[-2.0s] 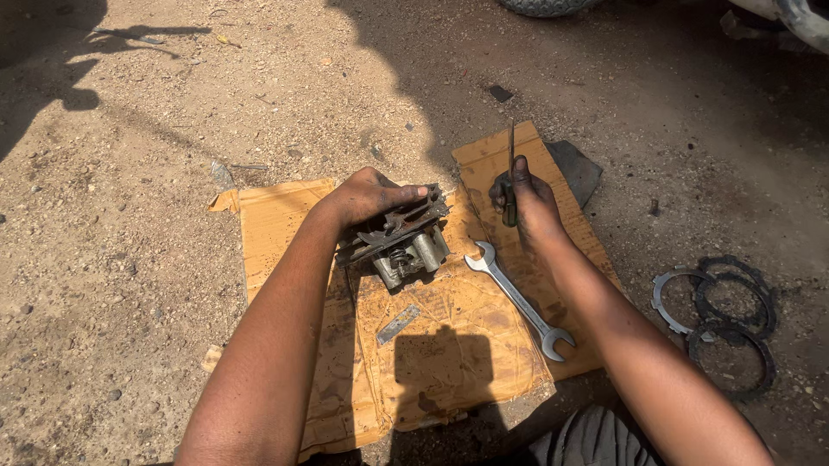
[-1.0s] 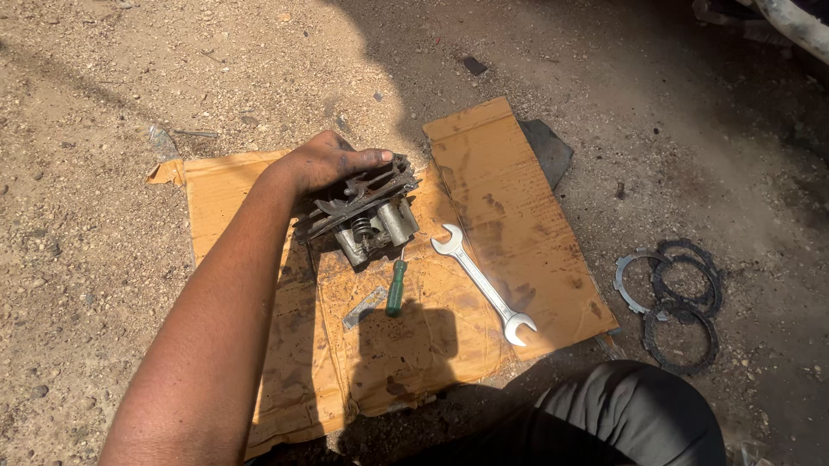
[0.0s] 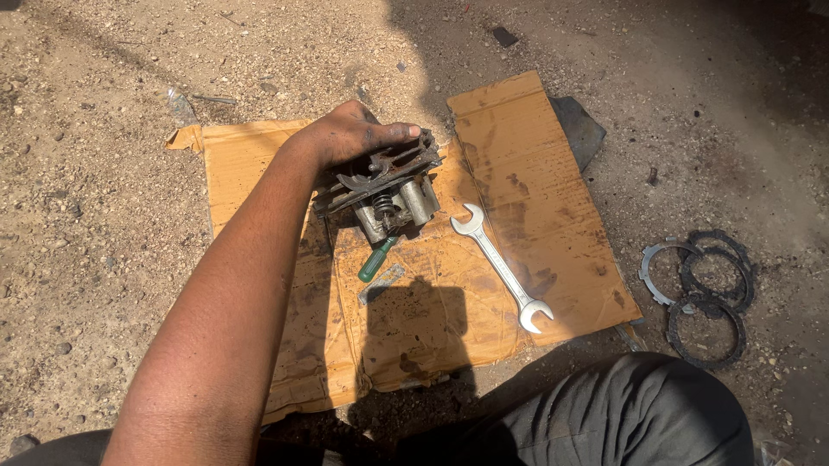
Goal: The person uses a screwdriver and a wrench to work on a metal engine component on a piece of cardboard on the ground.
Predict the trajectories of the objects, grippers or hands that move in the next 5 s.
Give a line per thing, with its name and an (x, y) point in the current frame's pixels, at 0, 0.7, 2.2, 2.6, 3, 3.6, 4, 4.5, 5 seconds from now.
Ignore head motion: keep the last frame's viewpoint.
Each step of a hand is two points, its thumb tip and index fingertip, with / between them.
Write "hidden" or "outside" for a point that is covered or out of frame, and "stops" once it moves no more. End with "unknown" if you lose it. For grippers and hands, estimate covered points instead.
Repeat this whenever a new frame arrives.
metal engine cylinder head: (385, 186) (385, 191) (397, 199) (402, 199) (402, 195) (403, 200) (398, 199) (399, 204) (401, 207)
green-handled screwdriver: (382, 251) (376, 259) (487, 184) (475, 175) (481, 167) (462, 178) (502, 167) (481, 189) (476, 185)
left hand: (418, 131)/(370, 127) (418, 141)/(379, 158) (436, 172)/(403, 175) (438, 181)/(403, 172) (439, 178)/(401, 171) (436, 184)/(400, 175) (438, 179)/(401, 173) (437, 184)/(394, 179) (442, 186)/(400, 184)
right hand: (412, 241)/(431, 230) (357, 261)/(393, 267) (484, 172)/(510, 182) (481, 153)/(496, 158) (486, 148)/(500, 153) (450, 172)/(462, 181) (513, 141)/(523, 154) (470, 180)/(514, 185) (468, 159)/(492, 176)

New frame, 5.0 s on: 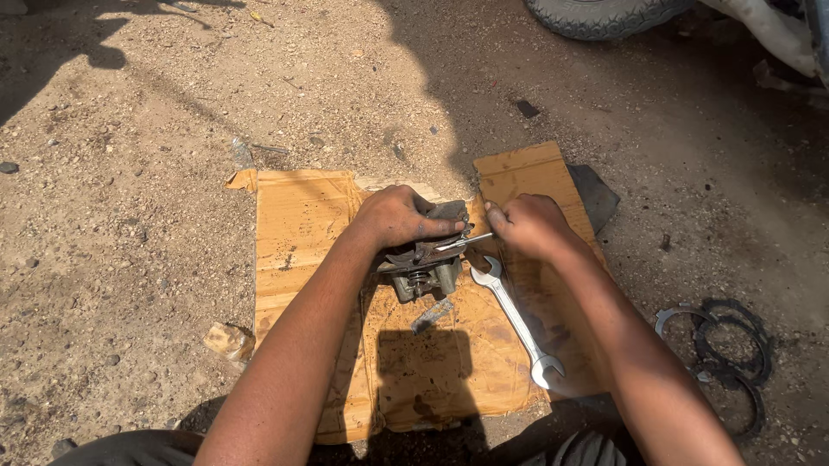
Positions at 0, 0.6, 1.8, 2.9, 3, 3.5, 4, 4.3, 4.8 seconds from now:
green-handled screwdriver: (492, 236) (486, 248) (491, 243) (494, 246) (489, 252) (499, 236) (486, 240) (470, 238) (475, 242)
right hand: (486, 212)/(507, 228) (487, 226)/(521, 253) (497, 224)/(523, 240) (499, 230)/(518, 247) (497, 227)/(512, 245) (501, 209)/(510, 217) (490, 227)/(520, 238) (467, 219)/(476, 226) (494, 242)/(518, 253)

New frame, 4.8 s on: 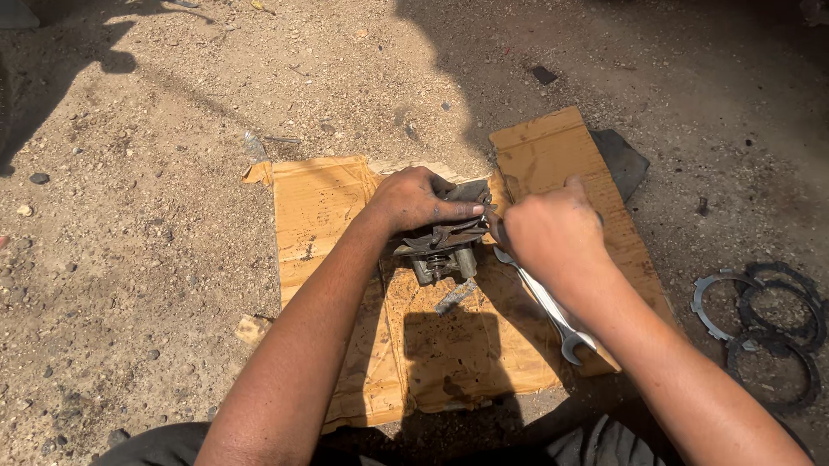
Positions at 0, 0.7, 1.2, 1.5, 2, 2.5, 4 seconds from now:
green-handled screwdriver: (492, 225) (522, 212) (511, 227) (505, 229) (527, 218) (534, 215) (526, 207)
right hand: (513, 224)/(539, 235) (517, 193)/(543, 200) (510, 215)/(538, 231) (504, 233)/(533, 230) (549, 231)/(541, 207) (530, 231)/(566, 223) (555, 219)/(542, 190)

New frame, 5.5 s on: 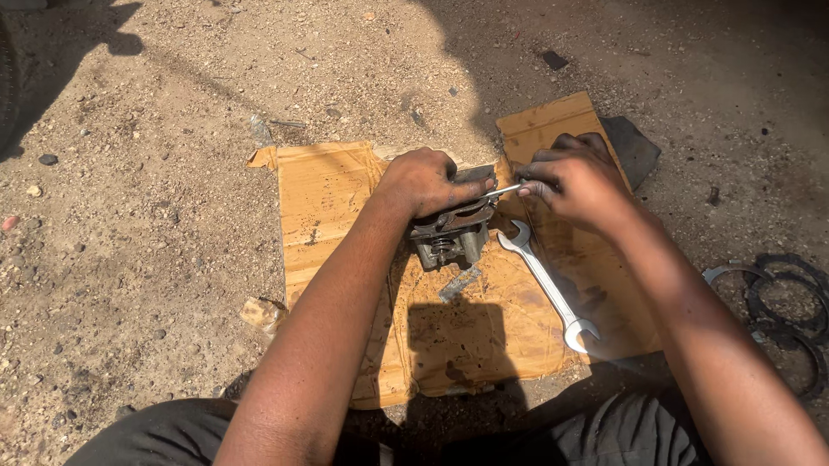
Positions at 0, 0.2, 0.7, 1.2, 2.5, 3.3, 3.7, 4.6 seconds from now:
green-handled screwdriver: (521, 186) (530, 186) (540, 185) (535, 174) (580, 191) (532, 189) (533, 191) (591, 176)
right hand: (520, 198)/(518, 176) (523, 192)/(523, 172) (521, 170)/(533, 160) (604, 63)/(591, 57) (587, 147)/(608, 160) (536, 154)/(545, 163) (531, 153)/(538, 161) (595, 132)/(608, 143)

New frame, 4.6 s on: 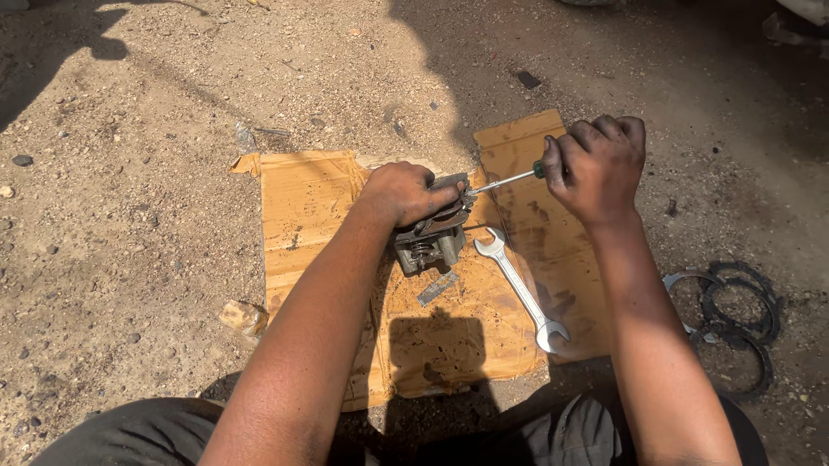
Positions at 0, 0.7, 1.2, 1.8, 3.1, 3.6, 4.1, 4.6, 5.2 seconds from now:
metal engine cylinder head: (429, 224) (425, 222) (414, 229) (437, 184) (410, 193) (416, 200) (423, 196) (419, 223) (416, 225)
green-handled screwdriver: (535, 172) (545, 197) (520, 278) stops
left hand: (464, 191)/(421, 196) (436, 169)/(422, 176) (359, 214)/(377, 229) (397, 191)/(374, 133) (377, 214)/(374, 148) (390, 220)/(387, 150) (394, 177)/(352, 123) (383, 200)/(363, 194) (388, 193)/(367, 190)
right hand: (552, 143)/(563, 153) (581, 179)/(601, 187) (450, 205)/(457, 213) (471, 210)/(471, 189) (431, 227)/(439, 210) (436, 236)/(439, 221) (458, 195)/(456, 196) (449, 204)/(464, 214) (444, 214)/(439, 209)

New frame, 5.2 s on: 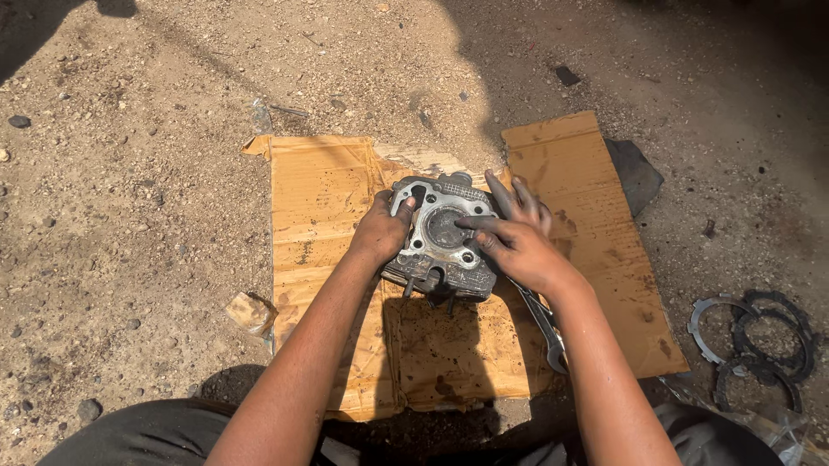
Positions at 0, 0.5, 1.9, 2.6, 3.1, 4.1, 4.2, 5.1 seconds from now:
metal engine cylinder head: (442, 238) (443, 238) (442, 236) (436, 227) (434, 230) (419, 227) (421, 227) (398, 226)
green-handled screwdriver: (604, 356) (604, 356) (604, 356) (604, 356) (604, 356) (568, 272) (555, 238) (463, 260)
left hand: (413, 201)/(388, 193) (414, 199)/(389, 191) (389, 171)/(369, 190) (382, 166)/(365, 190) (414, 168)/(402, 140) (415, 262)/(435, 190) (402, 257)/(432, 193) (351, 244)/(392, 189)
right hand: (477, 233)/(468, 224) (479, 218)/(464, 226) (501, 204)/(494, 210) (519, 194)/(513, 184) (506, 203)/(502, 179) (565, 280)/(550, 259) (545, 243)/(540, 223) (454, 218)/(441, 226)

